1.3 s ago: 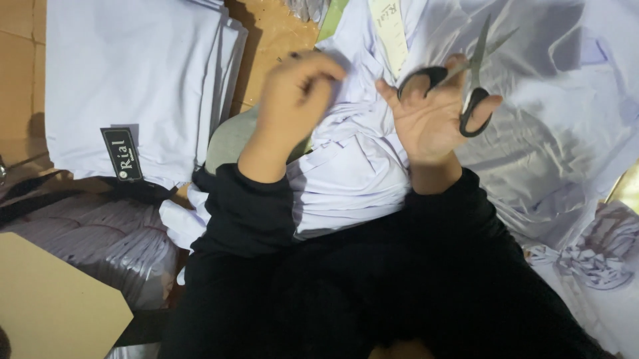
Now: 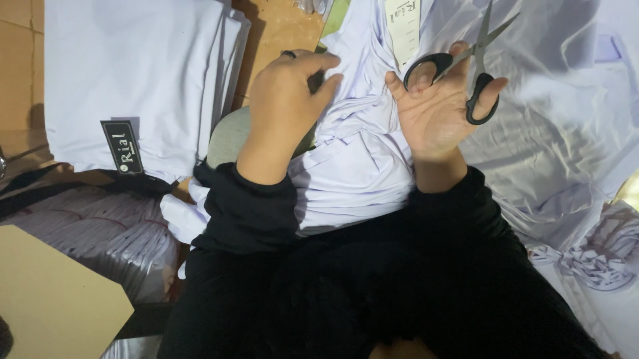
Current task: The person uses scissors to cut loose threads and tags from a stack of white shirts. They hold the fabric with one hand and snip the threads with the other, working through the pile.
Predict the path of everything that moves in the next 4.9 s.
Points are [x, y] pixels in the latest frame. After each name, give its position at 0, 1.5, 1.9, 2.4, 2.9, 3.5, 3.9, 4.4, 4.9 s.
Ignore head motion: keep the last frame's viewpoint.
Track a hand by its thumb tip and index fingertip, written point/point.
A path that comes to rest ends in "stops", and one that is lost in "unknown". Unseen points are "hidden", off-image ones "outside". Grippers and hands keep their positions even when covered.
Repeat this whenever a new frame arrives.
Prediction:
black-handled scissors: [469, 65] [368, 102] [366, 103] [411, 83] [371, 100] [372, 103] [372, 101] [394, 83] [373, 100]
left hand: [336, 77]/[336, 64] [325, 62]/[323, 64] [313, 61]/[319, 70] [331, 70]/[334, 64] [317, 61]/[323, 70] [313, 66]/[324, 77] [299, 69]/[312, 75] [325, 66]/[330, 67] [305, 68]/[317, 79]
right hand: [505, 80]/[457, 49] [386, 95]/[347, 116] [382, 97]/[345, 114] [446, 80]/[392, 95] [391, 89]/[351, 115] [387, 98]/[349, 108] [392, 96]/[353, 108] [425, 76]/[372, 95] [393, 91]/[354, 116]

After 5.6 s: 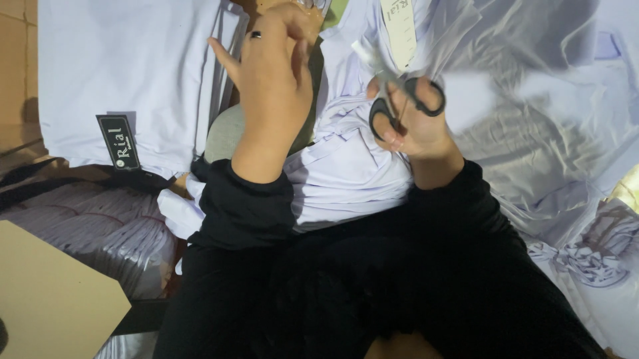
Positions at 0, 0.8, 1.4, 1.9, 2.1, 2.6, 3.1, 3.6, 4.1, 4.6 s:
black-handled scissors: [394, 85] [435, 75] [429, 57] [421, 61] [376, 93] [368, 92] [368, 95] [392, 83] [431, 101] [452, 54]
left hand: [292, 52]/[302, 44] [361, 151]/[380, 139] [337, 53]/[336, 43] [318, 52]/[326, 49] [309, 48]/[318, 53] [327, 46]/[325, 55] [326, 45]/[326, 53] [282, 48]/outside [361, 85]/[359, 85] [308, 49]/[318, 56]
right hand: [424, 81]/[372, 97] [477, 89]/[416, 68] [458, 69]/[406, 45] [450, 71]/[395, 52] [402, 89]/[352, 99] [384, 96]/[343, 96] [386, 97]/[342, 104] [421, 88]/[363, 91] [475, 115]/[406, 107] [488, 69]/[442, 30]

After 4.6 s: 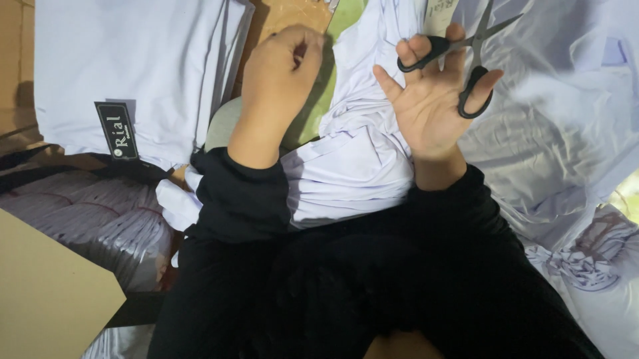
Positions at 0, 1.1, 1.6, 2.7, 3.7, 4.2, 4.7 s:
black-handled scissors: [463, 54] [459, 55] [457, 55] [374, 98] [437, 88] [454, 61] [453, 57]
left hand: [318, 42]/[327, 51] [340, 69]/[340, 60] [318, 63]/[329, 72] [311, 50]/[325, 62] [365, 93]/[365, 102] [338, 51]/[346, 30] [360, 49]/[360, 42]
right hand: [498, 70]/[455, 29] [490, 75]/[443, 35] [486, 75]/[433, 38] [388, 94]/[342, 106] [480, 103]/[411, 81] [487, 76]/[439, 36] [482, 78]/[433, 39]

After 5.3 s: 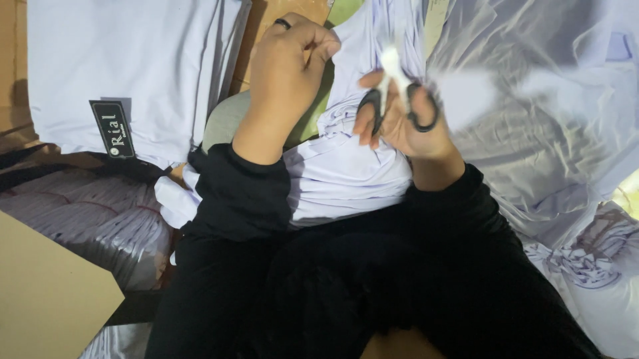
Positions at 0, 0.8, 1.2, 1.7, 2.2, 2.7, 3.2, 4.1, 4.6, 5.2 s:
black-handled scissors: [394, 82] [370, 90] [370, 88] [382, 86] [378, 92] [392, 81] [402, 68] [376, 92] [374, 94] [437, 103]
left hand: [327, 44]/[330, 50] [330, 39]/[330, 47] [335, 43]/[332, 54] [320, 36]/[322, 47] [321, 35]/[322, 52] [298, 35]/[303, 30] [342, 51]/[344, 49] [327, 45]/[328, 55] [331, 46]/[332, 57] [357, 77]/[364, 78]
right hand: [424, 89]/[362, 83] [380, 92]/[343, 93] [376, 95]/[344, 88] [397, 84]/[353, 97] [398, 88]/[352, 106] [415, 78]/[362, 92] [434, 64]/[371, 77] [392, 89]/[348, 104] [384, 97]/[346, 102] [484, 111]/[416, 112]

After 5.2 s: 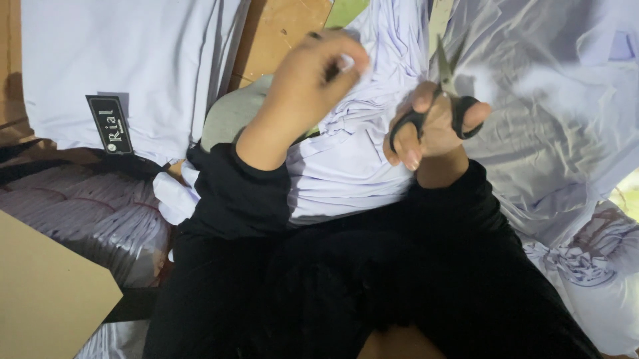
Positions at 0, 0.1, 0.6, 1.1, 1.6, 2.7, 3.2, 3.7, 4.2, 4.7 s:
black-handled scissors: [440, 100] [453, 100] [474, 43] [470, 44] [462, 46] [382, 95] [377, 95] [377, 97] [401, 77] [451, 75]
left hand: [359, 72]/[366, 74] [381, 117]/[390, 115] [349, 71]/[360, 54] [341, 61]/[347, 63] [336, 55]/[342, 59] [328, 44]/[326, 53] [339, 52]/[331, 63] [336, 50]/[330, 58] [279, 29]/outside [370, 103]/[376, 105]
right hand: [488, 108]/[419, 109] [498, 111]/[431, 108] [509, 62]/[466, 18] [501, 64]/[458, 20] [493, 65]/[445, 23] [399, 90]/[354, 108] [386, 94]/[350, 100] [390, 95]/[352, 108] [427, 76]/[369, 90] [499, 91]/[426, 74]

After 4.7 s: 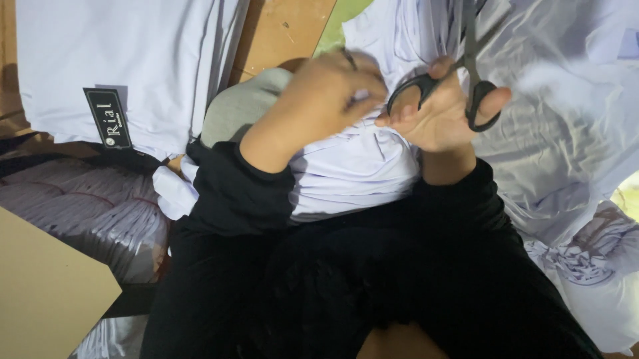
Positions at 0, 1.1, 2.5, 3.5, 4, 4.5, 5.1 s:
black-handled scissors: [457, 72] [470, 44] [436, 55] [383, 89] [396, 74] [385, 85] [382, 88]
left hand: [373, 100]/[380, 102] [338, 42]/[343, 46] [332, 39]/[343, 49] [335, 33]/[336, 51] [349, 49]/[348, 45] [325, 39]/[330, 50] [321, 44]/[335, 60]
right hand: [506, 90]/[432, 70] [507, 63]/[454, 24] [468, 65]/[403, 47] [393, 91]/[357, 91] [417, 73]/[364, 90] [399, 79]/[355, 100] [395, 87]/[355, 95]

